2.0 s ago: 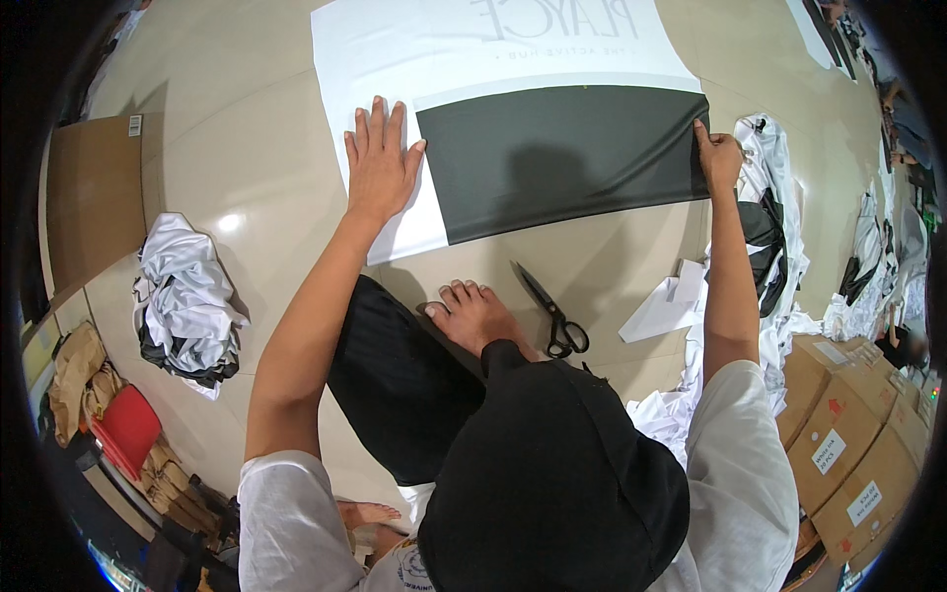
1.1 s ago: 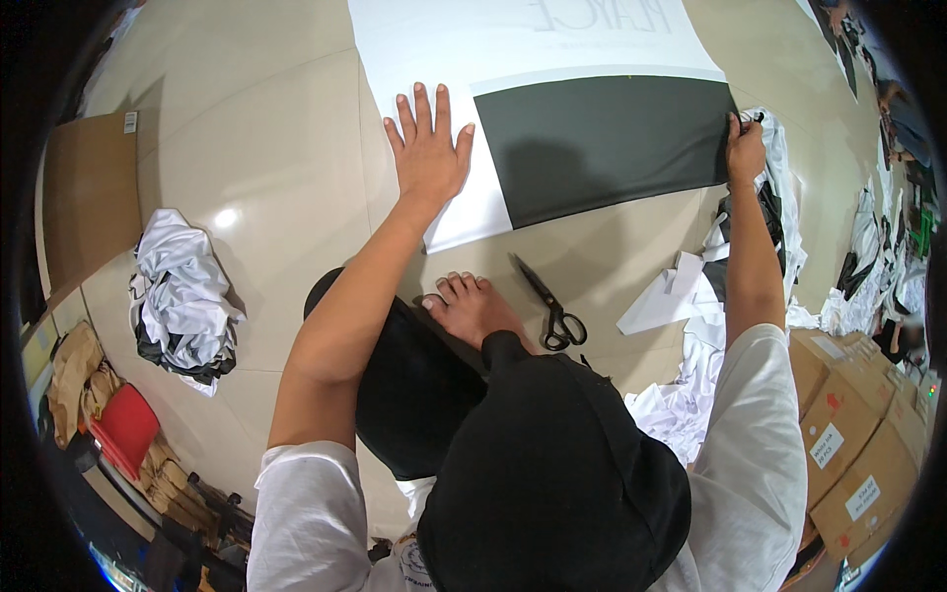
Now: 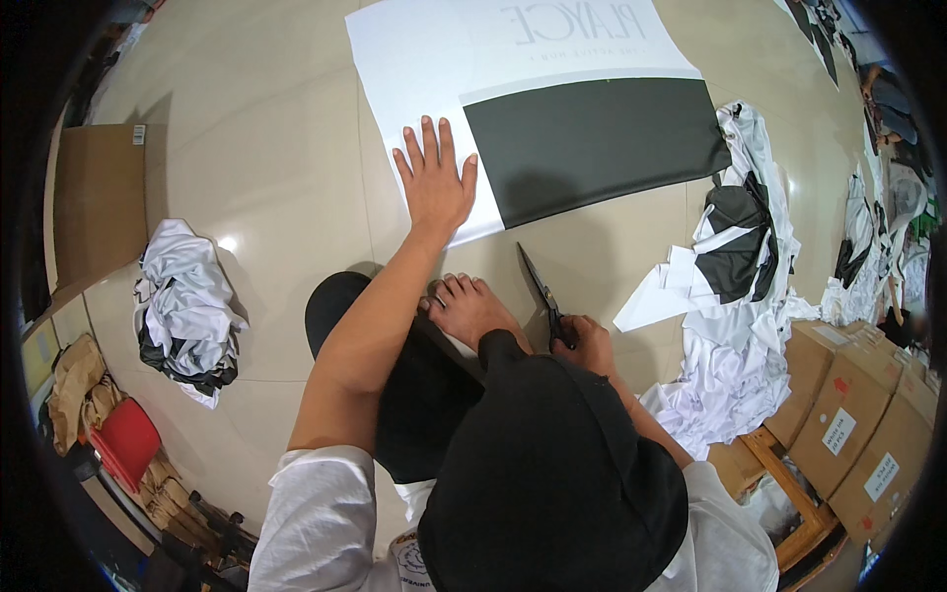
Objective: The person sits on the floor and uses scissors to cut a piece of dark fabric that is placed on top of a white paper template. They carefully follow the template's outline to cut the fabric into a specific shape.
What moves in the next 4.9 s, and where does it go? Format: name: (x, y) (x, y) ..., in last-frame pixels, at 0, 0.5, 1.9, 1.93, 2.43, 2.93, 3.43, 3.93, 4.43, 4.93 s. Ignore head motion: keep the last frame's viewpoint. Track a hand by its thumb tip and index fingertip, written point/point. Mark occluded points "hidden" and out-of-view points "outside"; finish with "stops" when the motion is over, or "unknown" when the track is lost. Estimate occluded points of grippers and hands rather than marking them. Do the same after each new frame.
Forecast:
black scissors: (549, 303) (538, 290) (521, 277) (521, 277) (521, 274) (520, 274) (521, 275) (518, 265) (517, 258) (515, 256)
right hand: (556, 342)/(562, 325) (536, 319)/(544, 333) (513, 299)/(521, 313) (513, 299)/(521, 313) (513, 298)/(521, 311) (513, 299)/(523, 315) (516, 302)/(526, 317) (514, 292)/(520, 306) (509, 283)/(518, 298) (508, 282)/(517, 298)

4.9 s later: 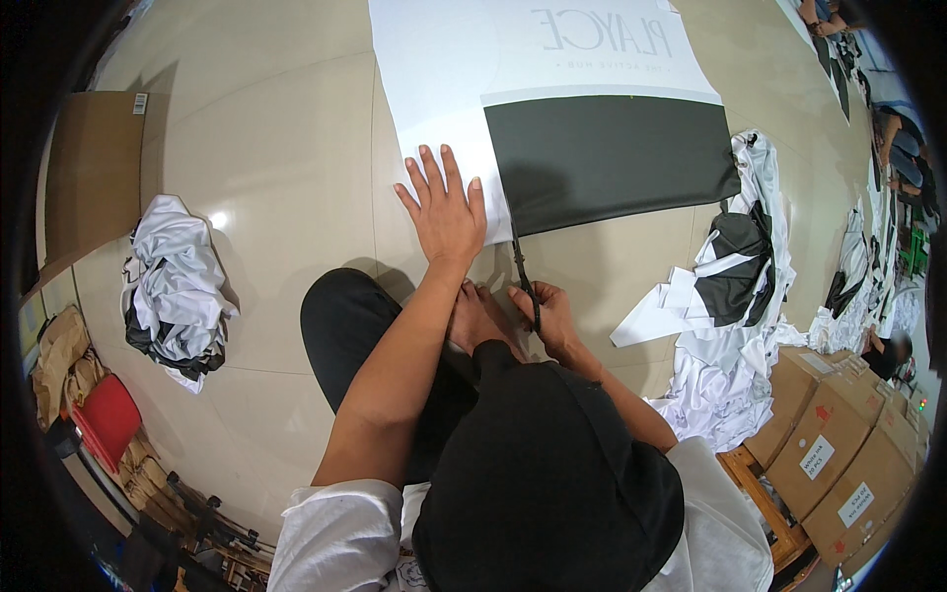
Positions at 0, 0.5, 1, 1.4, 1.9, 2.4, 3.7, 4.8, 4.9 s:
black scissors: (521, 265) (522, 267) (522, 267) (520, 254) (519, 250) (519, 251) (517, 240) (515, 225) (515, 224)
right hand: (510, 289)/(518, 305) (513, 293)/(520, 308) (514, 295)/(520, 308) (510, 281)/(517, 295) (509, 276)/(517, 290) (508, 277)/(518, 293) (506, 262)/(515, 279) (503, 244)/(508, 259) (503, 245)/(508, 259)

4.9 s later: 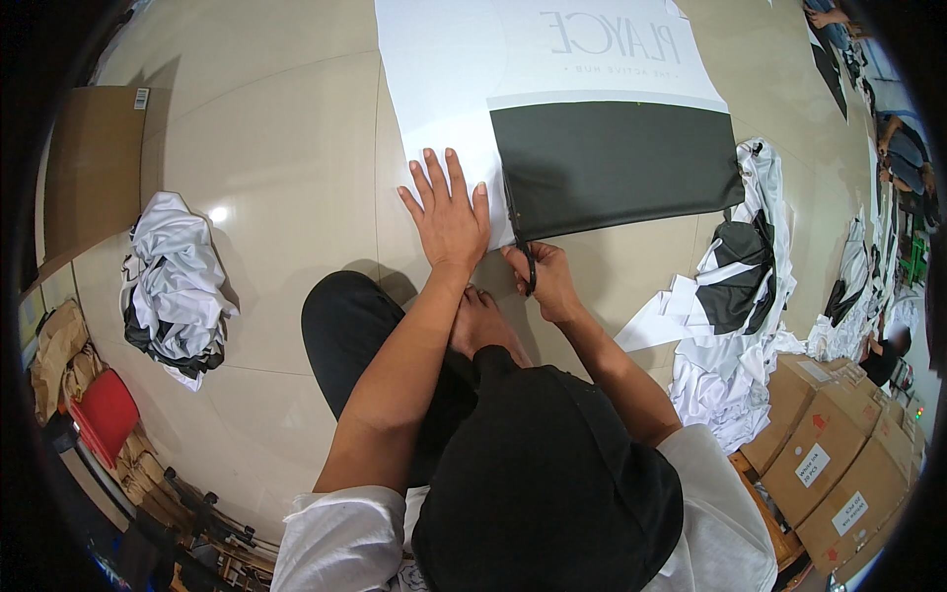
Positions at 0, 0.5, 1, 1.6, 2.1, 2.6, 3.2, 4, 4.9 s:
black scissors: (518, 229) (517, 225) (516, 213) (514, 215) (512, 199) (512, 199) (511, 192) (508, 183) (506, 171)
right hand: (506, 250)/(511, 264) (506, 245)/(516, 263) (502, 231)/(514, 249) (502, 234)/(514, 250) (500, 212)/(511, 229) (497, 215)/(510, 229) (497, 208)/(508, 225) (494, 200)/(510, 217) (491, 188)/(505, 205)

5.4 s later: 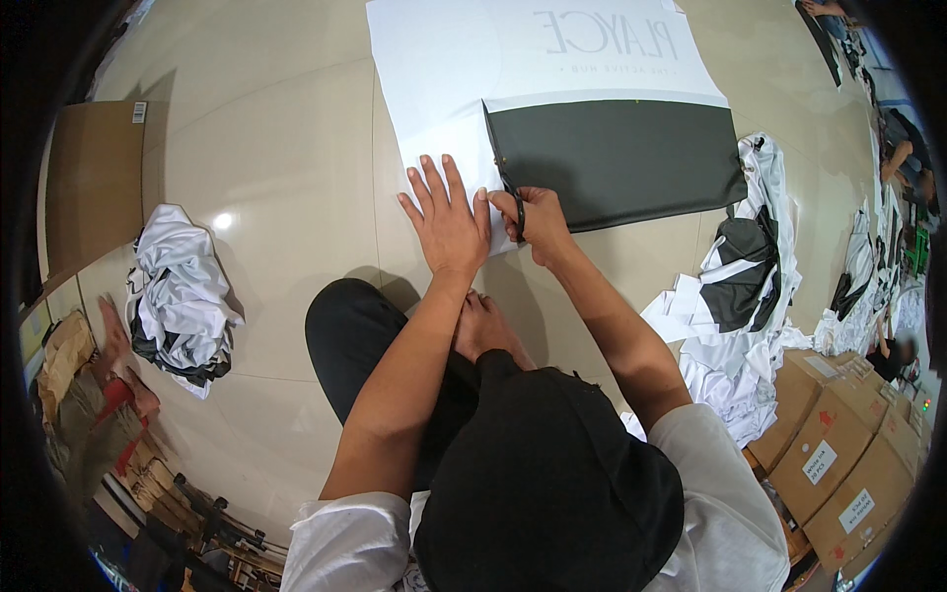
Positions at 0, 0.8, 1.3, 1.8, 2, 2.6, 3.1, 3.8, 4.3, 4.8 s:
black scissors: (505, 175) (709, 159) (673, 73) (623, 143) (556, 226) (532, 213) (532, 207) stops
right hand: (492, 194)/(507, 208) (681, 163)/(703, 180) (659, 90)/(690, 86) (599, 151)/(610, 181) (543, 243)/(550, 266) (524, 237)/(529, 262) (521, 227)/(523, 251) (514, 227)/(516, 247) stops

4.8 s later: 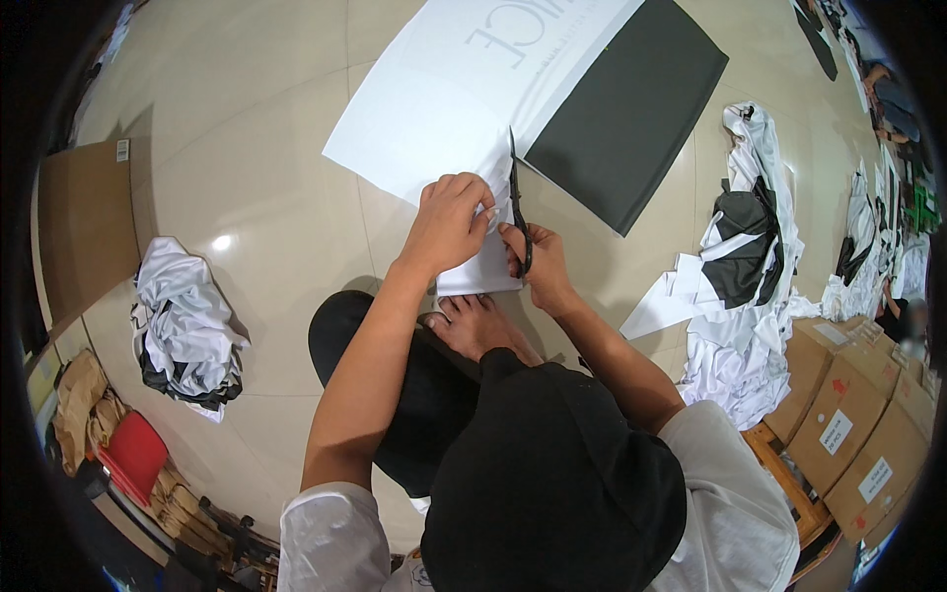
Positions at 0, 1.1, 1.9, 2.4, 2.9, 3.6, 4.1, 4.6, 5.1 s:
black scissors: (516, 200) (524, 189) (526, 184) (528, 188) (531, 187) (530, 167) (531, 162) stops
left hand: (485, 216)/(487, 204) (469, 181)/(398, 146) unknown
right hand: (503, 228)/(507, 243) (514, 219)/(522, 237) (517, 215)/(525, 228) (521, 217)/(530, 229) (527, 220)/(542, 232) (527, 197)/(541, 210) (532, 196)/(546, 205) (538, 195)/(551, 205) (544, 191)/(561, 202)

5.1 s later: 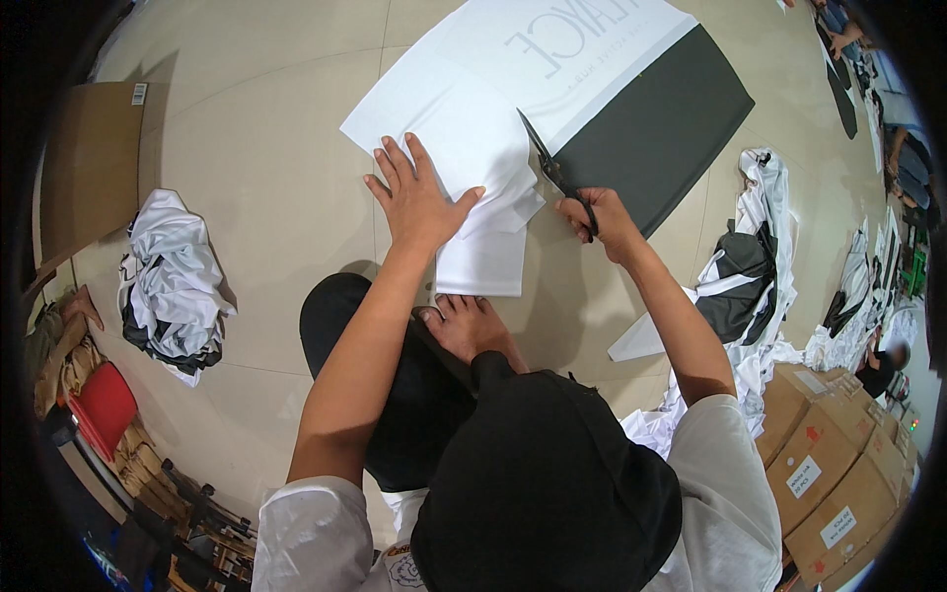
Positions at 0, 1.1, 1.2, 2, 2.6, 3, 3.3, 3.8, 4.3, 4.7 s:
black scissors: (553, 170) (555, 151) (555, 151) (547, 133) (551, 133) (548, 129) (542, 120) (542, 118) (533, 103) (523, 97)
right hand: (557, 204)/(572, 218) (563, 185)/(580, 195) (564, 184)/(580, 194) (556, 162)/(575, 173) (561, 163)/(582, 171) (557, 158)/(580, 168) (551, 148)/(572, 158) (552, 148)/(574, 155) (542, 128)/(566, 139) (536, 121)/(558, 131)

